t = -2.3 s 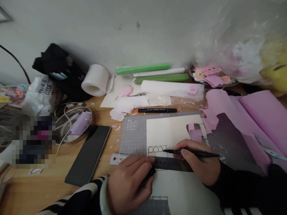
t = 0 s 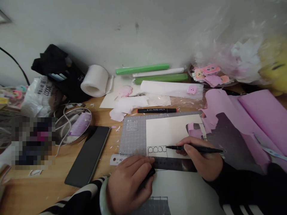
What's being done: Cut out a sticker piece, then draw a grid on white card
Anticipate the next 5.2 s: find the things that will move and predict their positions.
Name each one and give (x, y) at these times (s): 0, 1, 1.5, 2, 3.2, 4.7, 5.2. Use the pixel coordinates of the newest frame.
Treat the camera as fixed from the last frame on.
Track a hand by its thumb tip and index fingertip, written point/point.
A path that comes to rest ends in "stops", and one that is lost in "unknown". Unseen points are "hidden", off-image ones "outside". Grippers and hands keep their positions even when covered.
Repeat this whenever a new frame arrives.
black drawing pen: (194, 149) (193, 150) (189, 150) (179, 157) (183, 158) (188, 161) (177, 161)
steel ruler: (159, 163) (166, 164) (168, 164) (168, 163) (169, 164) (169, 164) (168, 166)
black pen cap: (150, 174) (167, 191) (168, 193) (169, 193) (169, 194) (169, 192) (170, 196)
left hand: (150, 175)/(158, 171) (160, 188)/(162, 186) (161, 185)/(162, 187) (162, 186)/(163, 188) (164, 187)/(165, 185) (164, 187)/(164, 187) (165, 190)/(164, 189)
right hand: (183, 144)/(178, 148) (183, 147)/(176, 147) (179, 148)/(176, 148) (171, 156)/(169, 157) (175, 155)/(176, 162) (178, 158)/(176, 161) (170, 161)/(167, 160)

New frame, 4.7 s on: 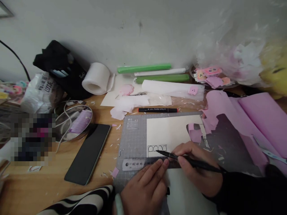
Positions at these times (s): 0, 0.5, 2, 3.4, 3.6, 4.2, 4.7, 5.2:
black drawing pen: (188, 161) (177, 160) (180, 162) (180, 161) (180, 162) (186, 159) (186, 159) (187, 157)
right hand: (179, 158)/(177, 161) (170, 160)/(167, 159) (172, 160)/(171, 164) (173, 158)/(173, 163) (174, 159)/(172, 164) (178, 154)/(178, 163) (177, 153)/(177, 161) (178, 152)/(178, 161)

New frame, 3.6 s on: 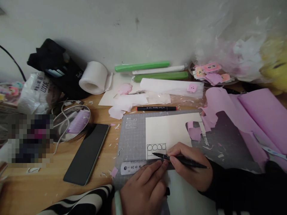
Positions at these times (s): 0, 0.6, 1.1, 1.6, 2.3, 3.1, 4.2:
black drawing pen: (179, 160) (185, 157) (185, 157) (186, 155) (190, 155) (191, 153) (193, 151)
left hand: (164, 186)/(164, 184) (165, 188)/(164, 184) (165, 187)/(164, 183) (164, 188)/(164, 183) (167, 190)/(164, 184) (166, 191)/(164, 184) (168, 195)/(163, 189)
right hand: (173, 157)/(171, 162) (177, 153)/(177, 161) (176, 152)/(176, 159) (177, 151)/(178, 159) (180, 150)/(182, 159) (182, 148)/(182, 156) (183, 146)/(183, 154)

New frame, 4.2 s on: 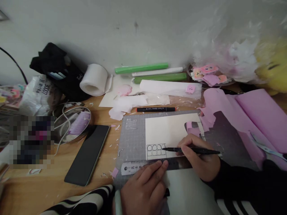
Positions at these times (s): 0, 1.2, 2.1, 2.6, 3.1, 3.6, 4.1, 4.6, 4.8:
black drawing pen: (192, 150) (188, 154) (183, 157) (182, 156) (174, 164) (178, 161) (188, 159) (175, 165) (178, 164)
steel ruler: (168, 164) (171, 168) stops
black pen cap: (167, 192) (172, 200) stops
left hand: (168, 194)/(162, 188) (169, 195)/(165, 193) stops
right hand: (182, 146)/(182, 154) (179, 149)/(178, 157) (174, 152)/(174, 159) (174, 153)/(174, 160) (167, 164)/(166, 167) (172, 158)/(174, 167) (181, 155)/(187, 164) (169, 162)/(171, 169) (171, 160)/(173, 167)

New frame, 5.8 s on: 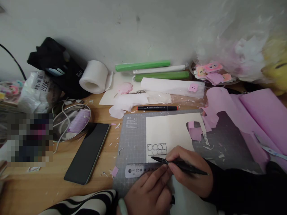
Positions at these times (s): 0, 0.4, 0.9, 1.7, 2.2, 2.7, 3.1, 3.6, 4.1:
black drawing pen: (179, 165) (179, 165) (176, 168) (182, 165) (180, 165) (183, 163) (183, 166) (188, 163) (192, 161)
right hand: (172, 164)/(169, 165) (170, 163)/(168, 163) (169, 167)/(166, 168) (173, 163)/(174, 169) (173, 162)/(171, 164) (174, 159)/(175, 166) (174, 162)/(176, 171) (178, 157)/(181, 166) (181, 155)/(184, 165)

